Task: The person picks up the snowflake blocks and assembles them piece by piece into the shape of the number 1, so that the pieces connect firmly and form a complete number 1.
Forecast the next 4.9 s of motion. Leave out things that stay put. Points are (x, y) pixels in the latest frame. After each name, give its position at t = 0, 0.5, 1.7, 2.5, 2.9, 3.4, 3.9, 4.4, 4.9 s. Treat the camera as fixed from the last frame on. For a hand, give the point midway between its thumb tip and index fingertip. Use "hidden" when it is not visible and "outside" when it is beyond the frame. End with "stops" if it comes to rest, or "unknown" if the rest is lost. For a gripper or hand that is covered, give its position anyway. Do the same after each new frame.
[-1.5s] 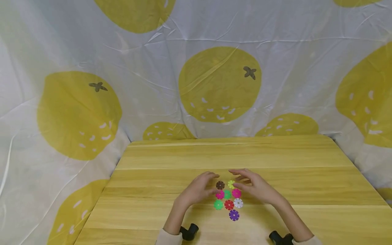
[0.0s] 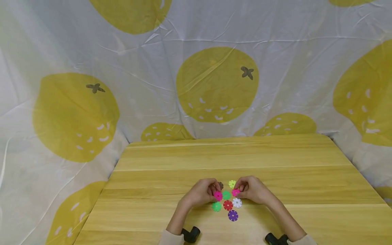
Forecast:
pink snowflake block: (218, 195) (219, 190) (221, 182) (222, 180) (221, 180) (219, 180) (218, 183) stops
pink snowflake block: (236, 193) (237, 193) (229, 181) (228, 179) (227, 179) (225, 180) stops
left hand: (215, 197) (215, 190) (217, 181) (216, 179) (215, 179) stops
right hand: (231, 194) (233, 194) (226, 181) (226, 177) (224, 178) (229, 180) (233, 199) (233, 205) (234, 205)

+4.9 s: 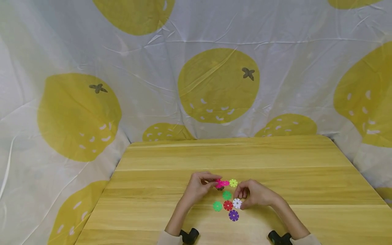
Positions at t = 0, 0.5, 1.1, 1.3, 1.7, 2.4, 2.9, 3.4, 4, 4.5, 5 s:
pink snowflake block: (219, 184) (217, 182) (219, 182) (215, 181) (215, 178) (214, 174) (214, 174) (215, 174) (218, 175) (216, 173) (213, 178)
pink snowflake block: (225, 183) (222, 179) (223, 178) (222, 179) (223, 181) (221, 177) (222, 177) (223, 178) (224, 178) (223, 177) (220, 177)
white snowflake block: (237, 203) (234, 196) (231, 180) (229, 182) (229, 183) (229, 178) (230, 176) (229, 177) stops
right hand: (235, 205) (230, 197) (227, 179) (226, 182) (225, 183) (226, 177) (227, 175) (226, 176) stops

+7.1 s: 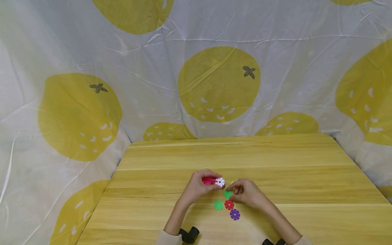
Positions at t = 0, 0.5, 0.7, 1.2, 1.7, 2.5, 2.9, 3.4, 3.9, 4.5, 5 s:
green snowflake block: (228, 195) (230, 198) (230, 196) (228, 179) (227, 180) (227, 180) (227, 181) (226, 180) (225, 181) stops
right hand: (224, 196) (225, 199) (227, 196) (225, 179) (224, 180) (223, 182) (223, 182) (223, 181) (223, 181) (235, 187) (233, 190)

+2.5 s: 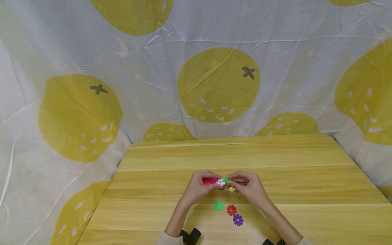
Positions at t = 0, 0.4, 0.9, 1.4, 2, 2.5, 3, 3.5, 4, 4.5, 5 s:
yellow snowflake block: (232, 189) (232, 189) (232, 189) (232, 189) (232, 189) (232, 189) (232, 191) (230, 195) (230, 182) stops
right hand: (223, 182) (223, 182) (223, 181) (223, 181) (235, 187) (233, 190) (230, 193) (229, 195) (228, 187) (227, 180) (227, 180)

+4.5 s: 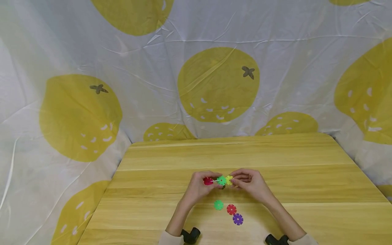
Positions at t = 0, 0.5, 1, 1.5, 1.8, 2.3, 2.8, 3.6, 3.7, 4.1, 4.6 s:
right hand: (227, 180) (227, 179) (226, 182) (225, 182) (224, 181) (224, 182) (224, 182) (227, 180) (229, 181) (228, 198) (226, 210)

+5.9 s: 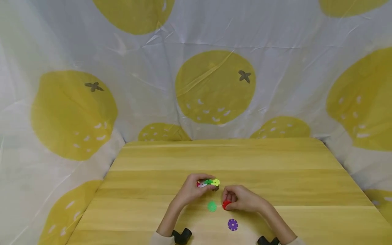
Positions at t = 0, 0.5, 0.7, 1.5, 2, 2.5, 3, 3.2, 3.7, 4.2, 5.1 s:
yellow snowflake block: (216, 182) (215, 182) (214, 182) (217, 182) (217, 182) (216, 181) (216, 183) (214, 182) (215, 182) (215, 181) (207, 180)
red snowflake block: (226, 205) (224, 193) (224, 184) (222, 182) (222, 182) (221, 181) (220, 183) (220, 182) (221, 182) (221, 182) (214, 180)
right hand: (221, 206) (219, 193) (220, 184) (219, 181) (218, 181) (219, 180) (218, 181) (218, 180) (218, 180) (220, 179) (226, 218)

